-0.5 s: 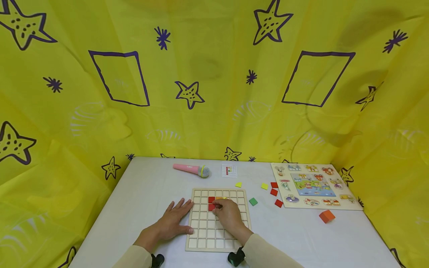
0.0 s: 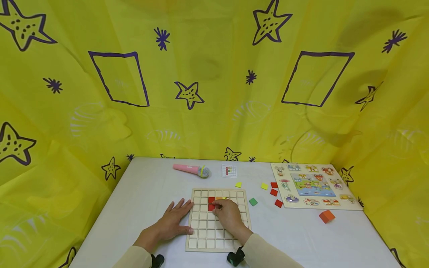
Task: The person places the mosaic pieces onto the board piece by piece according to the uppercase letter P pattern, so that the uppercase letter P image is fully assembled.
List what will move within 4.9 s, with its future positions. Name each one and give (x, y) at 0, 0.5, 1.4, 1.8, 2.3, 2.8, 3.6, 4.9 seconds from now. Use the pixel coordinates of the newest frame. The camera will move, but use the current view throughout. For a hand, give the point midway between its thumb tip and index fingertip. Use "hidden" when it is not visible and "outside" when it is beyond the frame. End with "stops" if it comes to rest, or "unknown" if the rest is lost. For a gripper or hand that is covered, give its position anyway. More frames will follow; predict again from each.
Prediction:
red square mosaic tile: (279, 203) (279, 203) (278, 203) (278, 203) (275, 209) (275, 209) (275, 200) (255, 193)
right hand: (215, 209) (215, 208) (262, 196) (281, 202) (280, 210) (279, 211) (279, 202) (260, 194)

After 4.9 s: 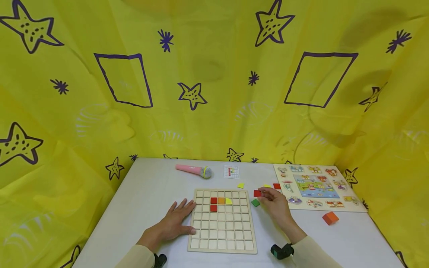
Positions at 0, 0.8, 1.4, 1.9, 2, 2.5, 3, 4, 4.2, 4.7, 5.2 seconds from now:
red square mosaic tile: (257, 194) (239, 196) (225, 203) (216, 212) (214, 213) stops
right hand: (262, 195) (243, 197) (229, 204) (218, 214) (218, 215) (217, 218) (217, 218) (219, 213) (226, 206) (261, 192) (278, 193)

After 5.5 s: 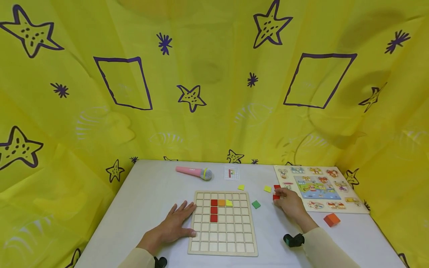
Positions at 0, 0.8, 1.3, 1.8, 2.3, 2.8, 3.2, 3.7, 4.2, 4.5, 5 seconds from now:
red square mosaic tile: (276, 197) (275, 202) (275, 202) (275, 196) (270, 194) (263, 195) (253, 200) (239, 206) (229, 211) (221, 216) (216, 224)
right hand: (278, 198) (281, 203) (280, 203) (281, 198) (274, 195) (267, 196) (258, 201) (243, 208) (232, 212) (224, 219) (218, 227)

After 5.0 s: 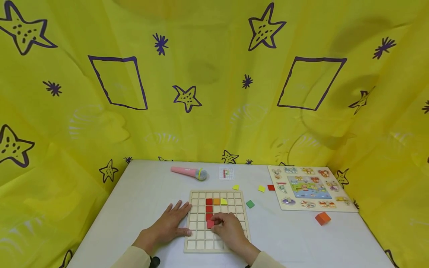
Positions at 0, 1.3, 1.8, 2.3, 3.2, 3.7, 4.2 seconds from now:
right hand: (213, 226) (212, 226) (220, 216) (257, 189) (275, 187) (274, 191) (274, 193)

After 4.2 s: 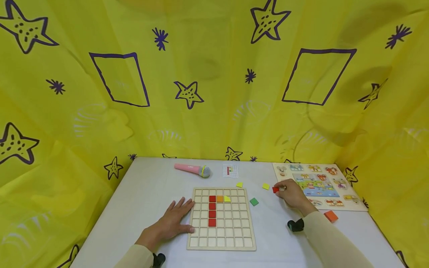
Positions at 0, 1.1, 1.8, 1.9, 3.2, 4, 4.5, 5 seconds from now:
red square mosaic tile: (276, 190) (274, 182) (267, 179) (266, 179) (252, 185) (240, 197) (232, 204) (225, 212)
right hand: (279, 191) (278, 183) (271, 181) (270, 180) (256, 187) (244, 199) (235, 206) (228, 215)

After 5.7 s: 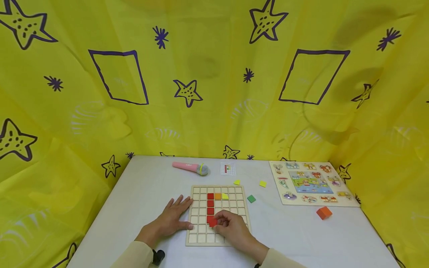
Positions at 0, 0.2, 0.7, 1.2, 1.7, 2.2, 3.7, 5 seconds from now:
green square mosaic tile: (251, 199) (251, 199) (251, 199) (251, 199) (251, 199) (251, 199) (251, 198) (242, 194)
right hand: (217, 225) (215, 228) (214, 230) (213, 230) (217, 225) (236, 204) (255, 199) (245, 195)

